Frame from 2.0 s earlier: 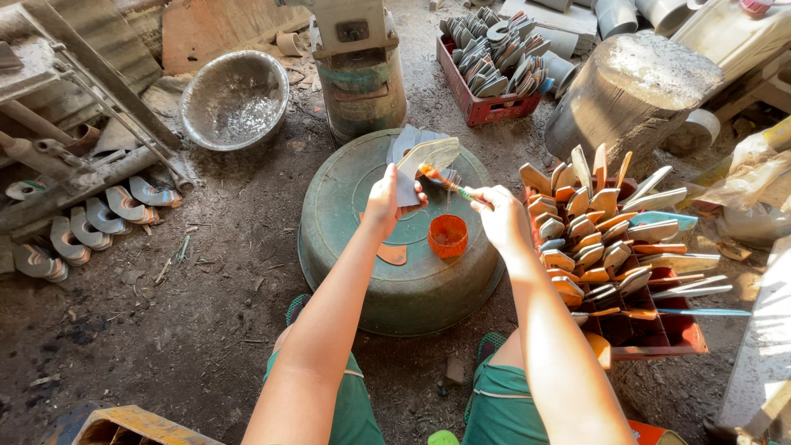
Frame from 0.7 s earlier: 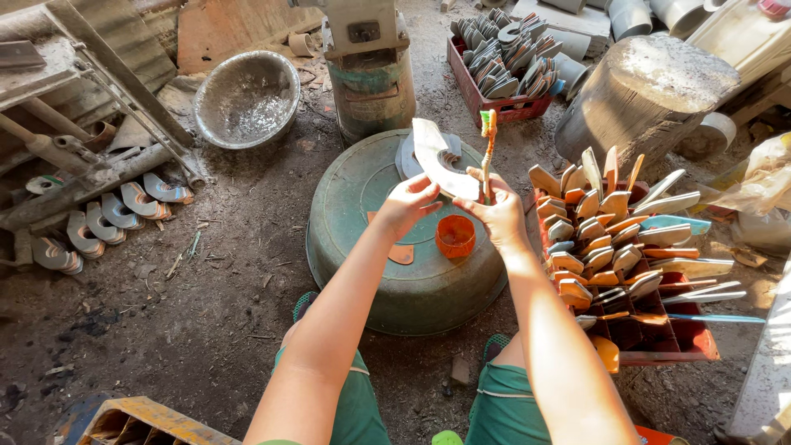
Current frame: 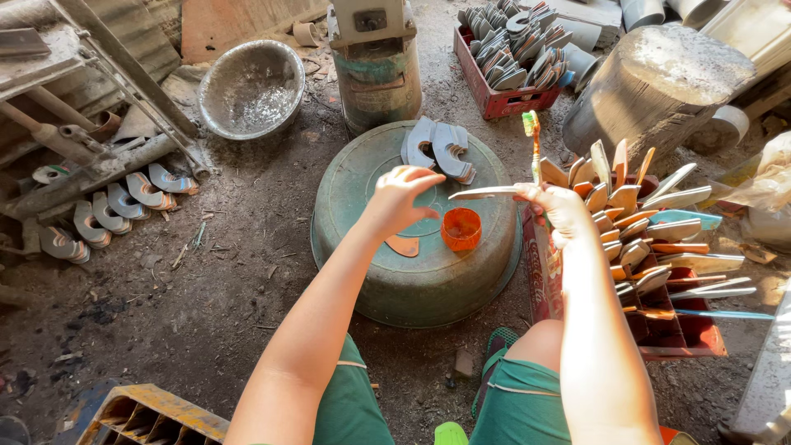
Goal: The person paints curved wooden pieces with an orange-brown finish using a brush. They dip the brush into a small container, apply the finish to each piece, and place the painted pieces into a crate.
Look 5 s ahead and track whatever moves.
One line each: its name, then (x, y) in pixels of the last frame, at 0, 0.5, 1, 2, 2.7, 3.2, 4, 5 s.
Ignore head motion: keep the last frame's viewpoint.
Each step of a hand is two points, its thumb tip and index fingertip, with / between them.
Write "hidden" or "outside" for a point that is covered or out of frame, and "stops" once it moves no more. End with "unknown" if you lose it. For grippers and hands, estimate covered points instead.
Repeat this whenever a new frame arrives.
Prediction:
paint-stained toothbrush: (536, 158) (520, 172) (509, 173) (550, 133) (541, 137) (537, 135) (522, 142) (480, 220)
gray curved piece: (487, 192) (489, 221) (485, 218) (494, 207) (500, 210) (498, 212) (494, 213) (431, 168)
left hand: (435, 221)/(442, 179) (461, 251)/(486, 194) (465, 245)/(479, 215) (452, 225)/(473, 178) (469, 230)/(481, 201) (475, 240)/(485, 196) (461, 239)/(477, 206) (405, 203)/(412, 184)
right hand: (522, 190)/(519, 192) (518, 217)/(508, 209) (507, 228)/(498, 201) (517, 177)/(513, 165) (521, 184)/(512, 168) (524, 169)/(504, 169) (518, 177)/(497, 173) (499, 215)/(501, 217)

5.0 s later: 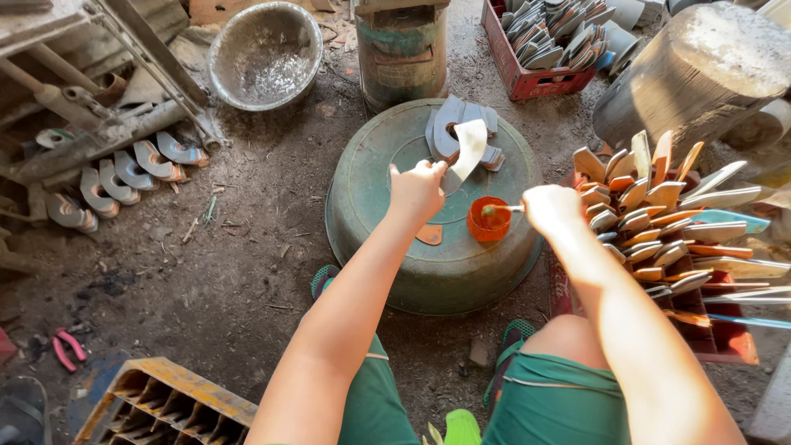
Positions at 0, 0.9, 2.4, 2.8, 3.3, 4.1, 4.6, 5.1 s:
paint-stained toothbrush: (508, 209) (529, 203) (513, 207) (529, 202) (549, 187) (566, 190) (524, 222) (576, 183)
gray curved piece: (467, 151) (507, 174) (497, 163) (501, 181) (507, 191) (518, 187) (511, 174) (519, 185)
left hand: (436, 186)/(444, 167) (469, 196)/(473, 188) (465, 185)/(468, 182) (457, 194)/(473, 186) (450, 202)/(477, 191) (466, 207)/(488, 188) (474, 201)/(480, 188) (473, 211)/(489, 194)
right hand: (530, 206)/(531, 208) (535, 225)/(531, 212) (533, 224)/(531, 208) (560, 215)/(549, 206) (570, 210)/(563, 200) (587, 216)/(585, 205) (543, 245)/(535, 229) (581, 209)/(579, 196)

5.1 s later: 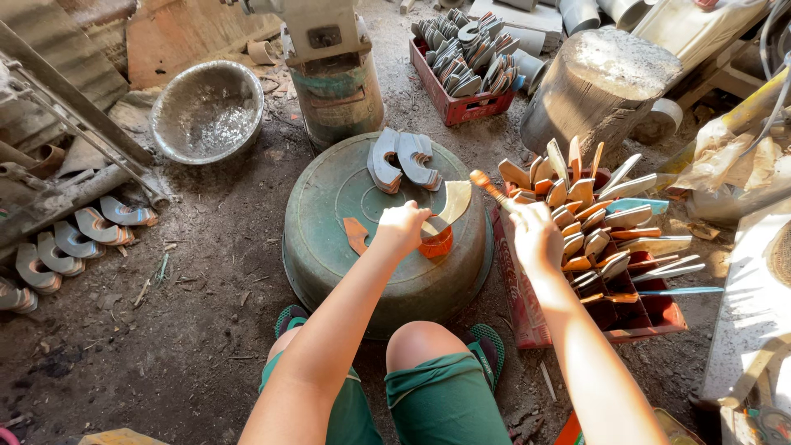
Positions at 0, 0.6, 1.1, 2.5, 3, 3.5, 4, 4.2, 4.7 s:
paint-stained toothbrush: (499, 197) (483, 214) (472, 227) (463, 217) (466, 227) (472, 221) (480, 224) (487, 213) (493, 218)
gray curved piece: (452, 205) (400, 201) (409, 208) (426, 213) (432, 215) (437, 214) (444, 221) (446, 221) (438, 214)
left hand: (415, 234)/(428, 217) (392, 213)/(409, 203) (396, 221)/(417, 211) (413, 221)/(432, 221) (421, 221)/(439, 226) (426, 222)/(442, 224) (432, 222)/(450, 224) (434, 225)/(454, 226) (425, 220)/(443, 221)
right hand: (508, 219)/(504, 208) (440, 232)/(445, 235) (490, 244)/(483, 241) (483, 237)/(481, 226) (490, 241)/(486, 229) (486, 246)/(487, 234) (498, 239)/(497, 228) (500, 235)/(502, 225) (504, 238)/(507, 228)

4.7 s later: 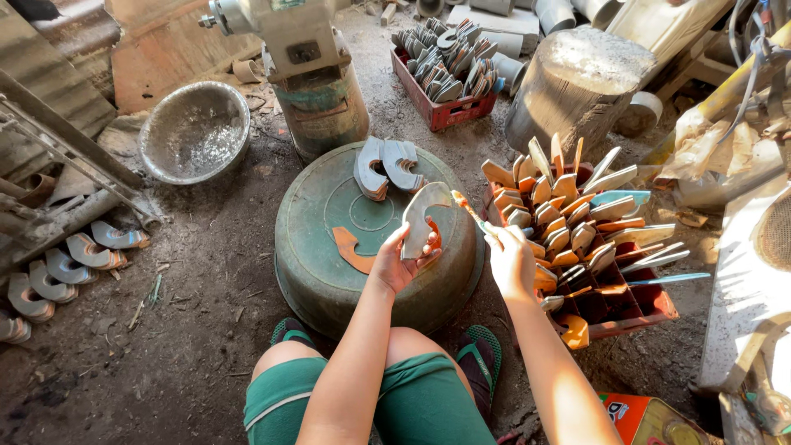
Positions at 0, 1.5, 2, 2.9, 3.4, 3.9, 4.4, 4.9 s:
paint-stained toothbrush: (475, 215) (430, 230) (433, 236) stops
gray curved piece: (419, 215) (404, 201) (551, 284) (626, 348) (609, 338) (613, 328) (590, 321) (584, 323)
left hand: (407, 222)/(425, 222) (391, 222)/(415, 207) (528, 315)/(542, 296) (647, 387)/(585, 315) (630, 363)/(561, 320) (636, 387)/(584, 333) (616, 379)/(596, 334) (606, 376)/(587, 336)
right hand: (486, 234)/(487, 223) (432, 223)/(439, 221) (605, 384)/(607, 375) (639, 361)/(618, 362) (623, 340)/(608, 343) (626, 322)/(608, 326) (588, 308)/(585, 319) (584, 302)/(580, 313)

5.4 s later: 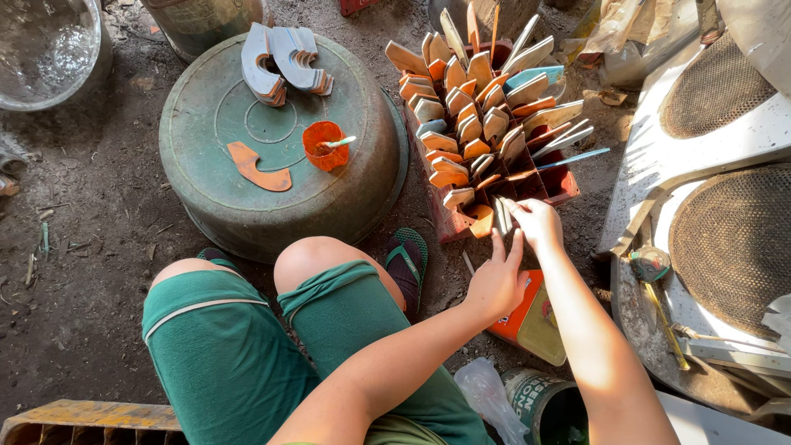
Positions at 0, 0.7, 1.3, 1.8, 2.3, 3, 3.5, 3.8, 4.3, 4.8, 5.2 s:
paint-stained toothbrush: (337, 143) (330, 148) (324, 151) (332, 134) (361, 143) (338, 136) (342, 134) (341, 126) (345, 121) (371, 106) (370, 98)
orange curved piece: (256, 173) (256, 173) (256, 173) (256, 173) (256, 173) (276, 179) (243, 170) (239, 85) (310, 108) (322, 111) (327, 112)
left hand: (525, 276)/(519, 231) (366, 111)/(379, 86) (312, 183)/(290, 126) (319, 173)/(293, 107) (327, 167)/(307, 134) (260, 157)/(262, 146) (231, 143)/(235, 142) (226, 115)/(204, 105) (289, 124)/(293, 120) (297, 116)/(304, 112) (298, 114)/(306, 113)
right hand: (508, 201)/(513, 208) (505, 196)/(510, 192) (335, 148)/(338, 146) (343, 131)/(354, 131) (376, 152)/(377, 157) (355, 150)/(361, 151) (356, 153)/(362, 147) (354, 146)/(356, 144) (362, 145)/(357, 129) (379, 134)/(374, 131) (377, 125)/(373, 102)

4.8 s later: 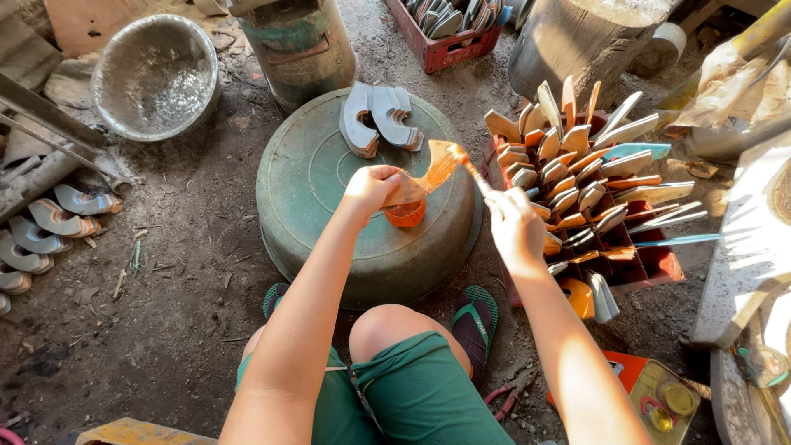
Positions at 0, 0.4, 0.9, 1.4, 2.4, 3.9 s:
paint-stained toothbrush: (477, 177) (478, 171) (473, 181) (490, 184) (430, 184) (507, 164)
orange curved piece: (428, 177) (434, 181) (429, 176) (425, 163) (418, 144) (441, 148)
left hand: (399, 177)/(404, 173) (402, 177)/(408, 175) (399, 173)/(404, 170) (396, 166)/(400, 161) (389, 158)/(401, 157) (443, 186)/(429, 175)
right hand: (484, 206)/(480, 203) (486, 198)/(486, 177) (489, 202)/(488, 186) (490, 205)/(489, 189) (454, 205)/(451, 194) (462, 190)/(490, 172)

